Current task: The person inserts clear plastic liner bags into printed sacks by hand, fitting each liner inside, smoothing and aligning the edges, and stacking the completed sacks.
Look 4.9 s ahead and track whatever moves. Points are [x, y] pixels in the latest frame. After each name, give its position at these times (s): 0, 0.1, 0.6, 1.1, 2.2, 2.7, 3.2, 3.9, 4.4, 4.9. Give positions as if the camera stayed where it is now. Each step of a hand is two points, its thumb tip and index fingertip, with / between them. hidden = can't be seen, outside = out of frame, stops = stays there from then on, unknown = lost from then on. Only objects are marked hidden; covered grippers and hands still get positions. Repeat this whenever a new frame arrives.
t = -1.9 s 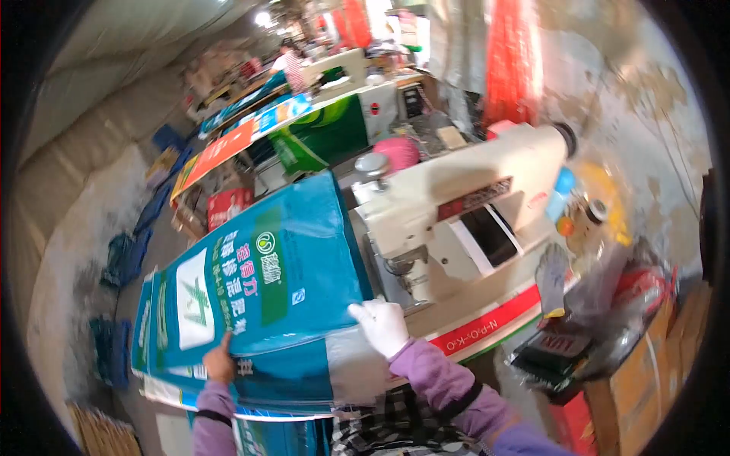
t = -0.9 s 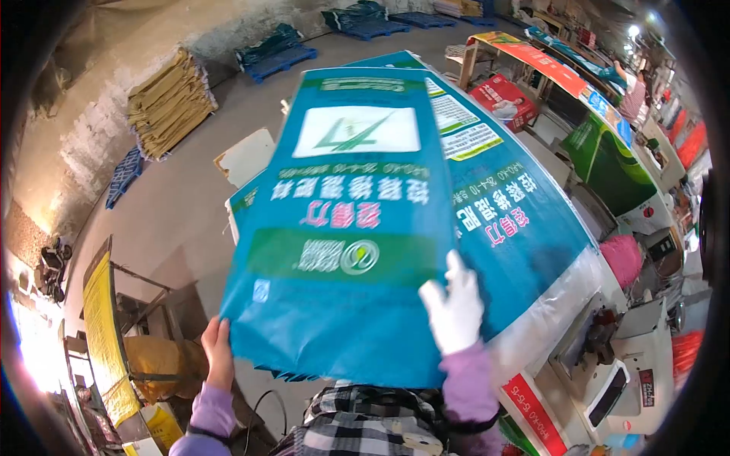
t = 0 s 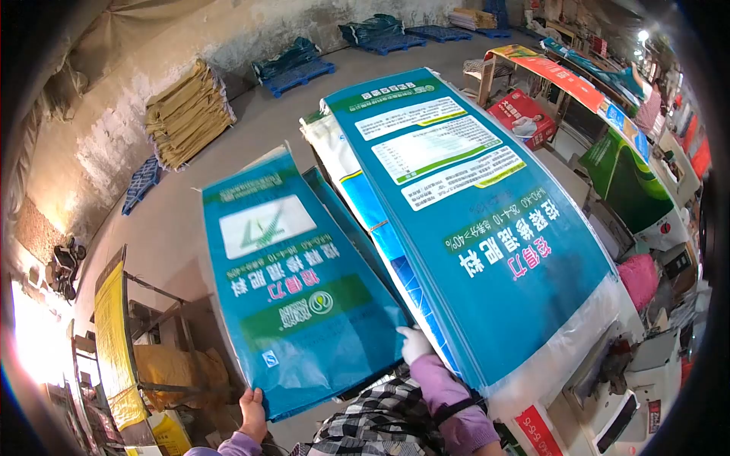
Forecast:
teal printed sack with clear liner: [299, 285] [314, 289] [404, 335] stops
teal printed sack with clear liner: [479, 205] [479, 205] [479, 205] [483, 209] [481, 212] [481, 211] [448, 221] [449, 229] [407, 209] [501, 305]
left hand: [258, 388]/[262, 381] [267, 379]/[271, 374] [433, 369]/[447, 360] [540, 359]/[540, 358] [529, 356]/[531, 344] [522, 354]/[504, 354] [405, 377]/[424, 375] [401, 340]/[391, 343] [321, 170]/[319, 154] [613, 343]/[612, 353]
right hand: [404, 335]/[399, 326] [414, 343]/[412, 333] [429, 356]/[429, 345] [577, 394]/[577, 388] [526, 358]/[529, 357] [503, 388]/[513, 369] [502, 320]/[489, 319] [555, 352]/[560, 344] [502, 389]/[509, 377] outside

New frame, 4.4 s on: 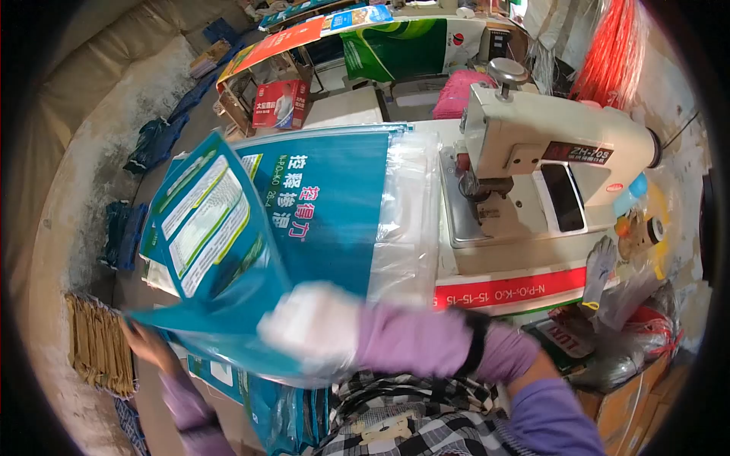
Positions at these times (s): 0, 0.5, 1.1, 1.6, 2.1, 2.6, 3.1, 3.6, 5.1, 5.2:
teal printed sack with clear liner: [228, 268] [377, 242] [383, 255] [373, 142] [354, 178] [359, 174] [339, 159] [389, 230] [359, 225] [363, 212]
left hand: [132, 316]/[129, 308] [441, 173]/[453, 178] [446, 193]/[458, 199] [391, 201]/[391, 180] [381, 300]/[407, 293] [435, 281]/[431, 280] [458, 218]/[459, 228] [471, 363]/[470, 360] [477, 399]/[484, 395] [525, 365]/[526, 342]
right hand: [293, 336]/[284, 325] [507, 331]/[505, 321] [489, 361]/[482, 354] [472, 248]/[474, 229] [437, 246]/[424, 243] [332, 385]/[308, 364] [359, 255]/[353, 256] [479, 354]/[476, 354] [461, 231]/[472, 204] [462, 255]/[473, 227]

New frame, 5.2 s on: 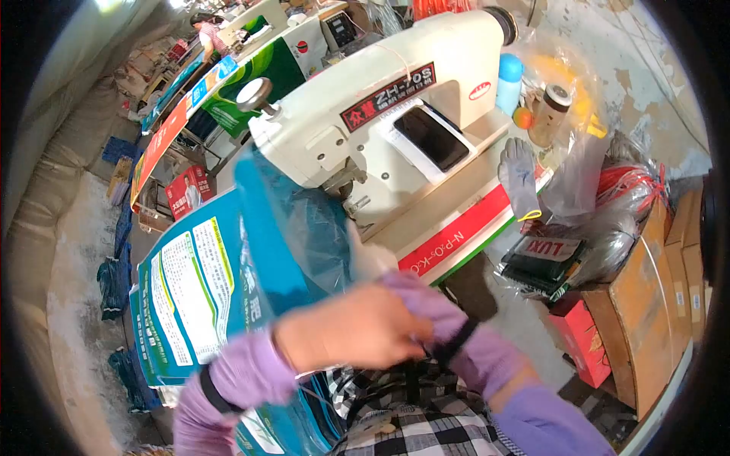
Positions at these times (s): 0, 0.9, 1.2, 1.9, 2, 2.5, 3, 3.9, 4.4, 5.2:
teal printed sack with clear liner: [245, 274] [234, 308] [261, 250] [229, 236] [202, 239] [237, 294] [223, 268] [158, 378] outside [206, 428]
teal printed sack with clear liner: [174, 371] [174, 371] [174, 371] [174, 371] [174, 371] [174, 371] [174, 371] [174, 371] [174, 371] [149, 328]
left hand: [417, 348]/[413, 322] [377, 385]/[370, 387] [251, 300]/[264, 276] [120, 279]/[115, 268] [84, 303]/[82, 285] [215, 372]/[208, 335] [236, 367]/[231, 342] [249, 430]/[247, 425] outside [311, 299]/[301, 296]
right hand: [354, 255]/[352, 224] [355, 280]/[365, 245] [368, 271]/[363, 237] [327, 270]/[349, 272] [304, 285]/[337, 285] [356, 369]/[355, 358] [352, 339]/[361, 335] [241, 290]/[233, 284] [297, 393]/[287, 394] [331, 405]/[325, 402]

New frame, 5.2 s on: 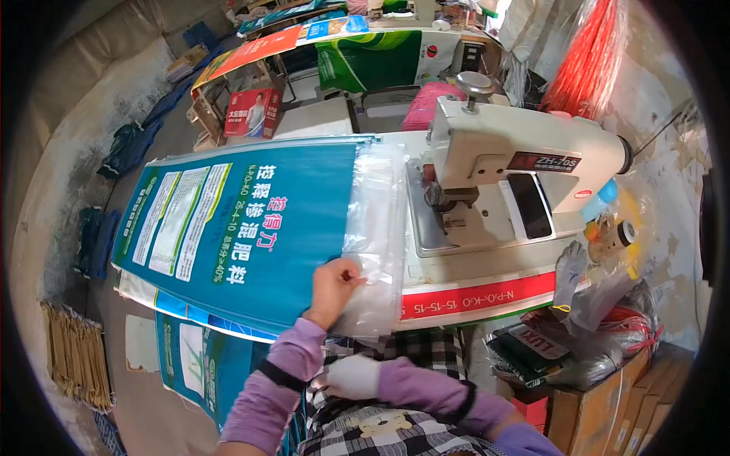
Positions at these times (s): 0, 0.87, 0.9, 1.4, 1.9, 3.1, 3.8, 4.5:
teal printed sack with clear liner: [240, 226] [240, 243] [237, 245] [234, 256] [230, 236] [218, 283] [236, 266] [416, 228]
left hand: [363, 281]/[356, 273] [340, 327]/[337, 303] [339, 327]/[336, 304] [308, 317]/[310, 301] [301, 287]/[295, 295] [239, 396]/[239, 385] [198, 384]/[198, 374] [413, 187]/[422, 190]
right hand: [329, 391]/[320, 385] [342, 294]/[340, 302] [342, 294]/[341, 302] [307, 342]/[325, 305] [311, 310]/[302, 301] [372, 246]/[397, 223] [317, 272]/[308, 262] [469, 349]/[471, 327]

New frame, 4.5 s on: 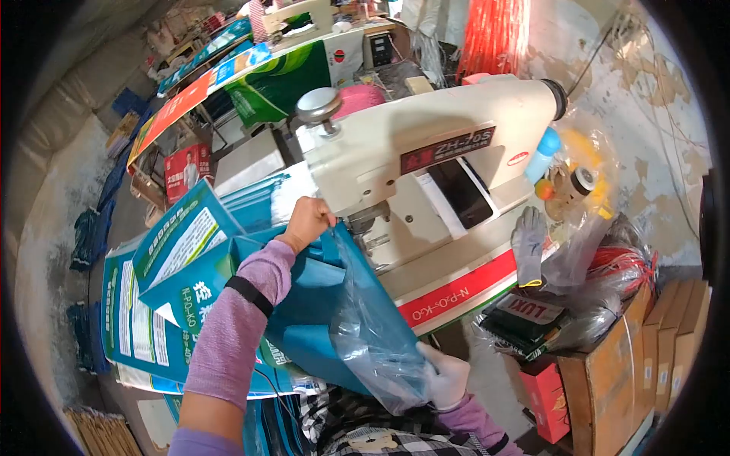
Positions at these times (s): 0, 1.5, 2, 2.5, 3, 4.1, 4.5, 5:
teal printed sack with clear liner: [285, 296] [281, 273] [265, 299] [284, 251] [272, 295] [281, 256] [266, 243] [214, 245]
left hand: [326, 219]/[335, 218] [367, 370]/[380, 367] [342, 408]/[348, 398] [274, 292]/[265, 284] [365, 262]/[355, 248] [304, 338]/[317, 323] [204, 247]/[219, 190] [55, 289]/[58, 292]
right hand: [429, 363]/[422, 344] [356, 329]/[354, 306] [363, 373]/[369, 337] [377, 332]/[376, 300] [364, 320]/[368, 301] [365, 288]/[365, 258] [362, 281]/[365, 246] [334, 331]/[344, 318]

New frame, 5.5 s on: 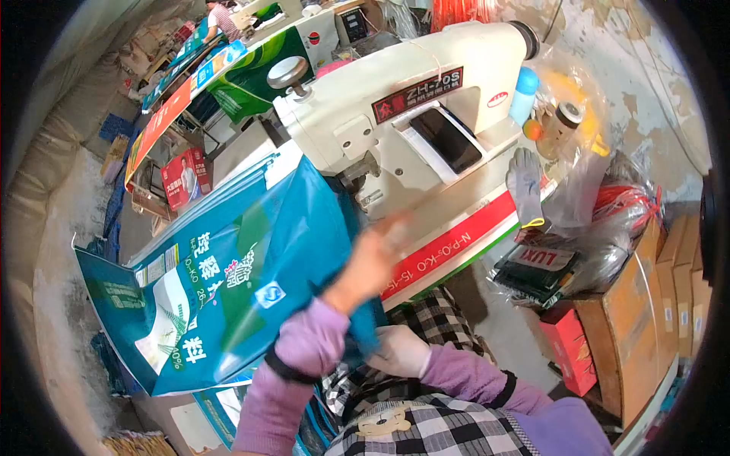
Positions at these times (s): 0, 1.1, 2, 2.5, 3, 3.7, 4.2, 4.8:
teal printed sack with clear liner: [234, 279] [243, 239] [152, 379] [223, 455] [235, 421] stops
teal printed sack with clear liner: [171, 251] [171, 251] [171, 251] [171, 251] [171, 251] [179, 306] [173, 311] [165, 316]
left hand: [392, 243]/[400, 218] [211, 341]/[211, 314] [234, 445]/[231, 439] outside [296, 446]/[275, 440] [289, 298]/[279, 281] [259, 326]/[249, 314] [257, 325]/[261, 335]
right hand: [364, 356]/[371, 352] [336, 318]/[352, 308] [252, 289]/[237, 288] [287, 381]/[288, 376] [308, 365]/[311, 361] [292, 291]/[305, 291] [269, 334]/[277, 323] [275, 354]/[268, 345]

